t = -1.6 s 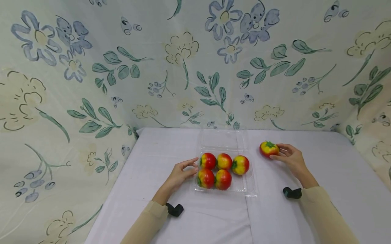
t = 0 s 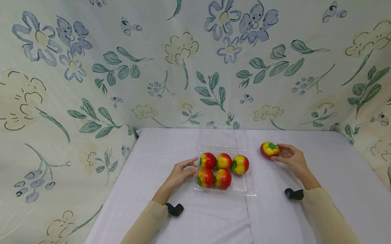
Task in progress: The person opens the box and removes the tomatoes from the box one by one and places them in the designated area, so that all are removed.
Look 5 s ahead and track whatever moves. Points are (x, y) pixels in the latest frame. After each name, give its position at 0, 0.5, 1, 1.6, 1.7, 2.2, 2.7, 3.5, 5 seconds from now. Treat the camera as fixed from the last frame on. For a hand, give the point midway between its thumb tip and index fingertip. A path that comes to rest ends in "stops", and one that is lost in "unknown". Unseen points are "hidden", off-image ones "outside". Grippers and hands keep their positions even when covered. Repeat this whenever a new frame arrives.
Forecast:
right hand: (279, 151) (284, 147) (283, 147) (270, 155) (267, 157) (253, 165) (242, 173) (231, 175) (225, 179)

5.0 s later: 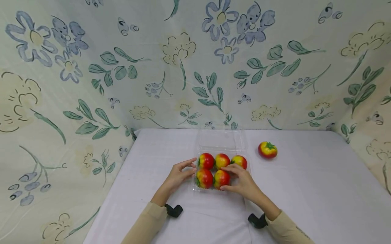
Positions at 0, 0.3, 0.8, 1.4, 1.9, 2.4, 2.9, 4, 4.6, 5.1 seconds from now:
red and yellow tomato: (221, 179) (222, 179) (223, 177) (227, 175) (233, 172) (240, 168) (249, 165) (267, 158) (278, 157) (288, 152)
right hand: (224, 180) (224, 180) (227, 178) (233, 174) (239, 172) (248, 167) (257, 164) (277, 158) (287, 157) (298, 152)

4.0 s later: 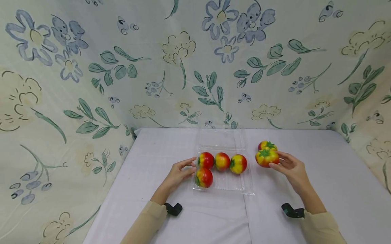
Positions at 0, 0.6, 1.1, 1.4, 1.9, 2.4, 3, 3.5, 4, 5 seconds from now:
red and yellow tomato: (267, 157) (278, 156) (288, 151) (290, 150) (291, 148) (290, 147) (289, 148) (290, 148) (290, 149) (290, 152)
right hand: (277, 157) (287, 156) (298, 151) (299, 150) (301, 148) (299, 146) (297, 147) (297, 148) (298, 149) (299, 152)

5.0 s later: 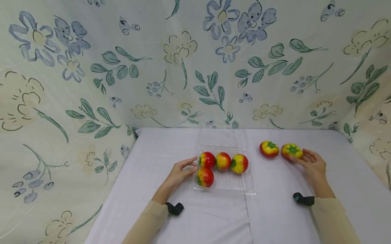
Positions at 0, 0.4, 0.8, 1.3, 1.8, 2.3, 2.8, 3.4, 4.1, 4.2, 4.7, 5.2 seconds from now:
right hand: (301, 152) (302, 152) (305, 150) (297, 147) (278, 152) (257, 159) (242, 165) (225, 170) (210, 174) (210, 174) (208, 177) (209, 178)

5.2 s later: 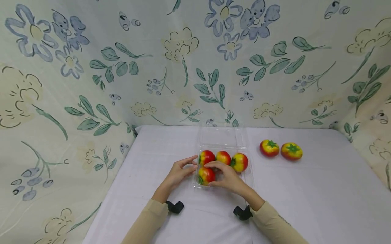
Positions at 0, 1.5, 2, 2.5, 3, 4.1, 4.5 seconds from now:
red and yellow tomato: (206, 176) (210, 174) (210, 174) (212, 172) (217, 168) (237, 164) (243, 163)
right hand: (209, 177) (215, 173) (215, 174) (218, 171) (224, 168) (245, 165) (253, 163)

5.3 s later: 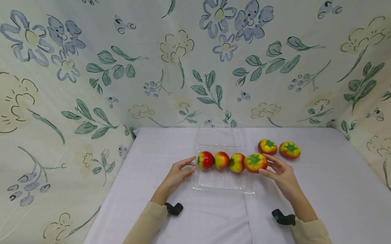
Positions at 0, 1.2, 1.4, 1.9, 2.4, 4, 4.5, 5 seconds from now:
red and yellow tomato: (255, 163) (287, 163) (292, 164) (300, 162) (307, 160) (317, 152) (316, 150) (314, 149)
right hand: (265, 162) (299, 163) (304, 163) (312, 164) (320, 162) (329, 154) (327, 151) (324, 149)

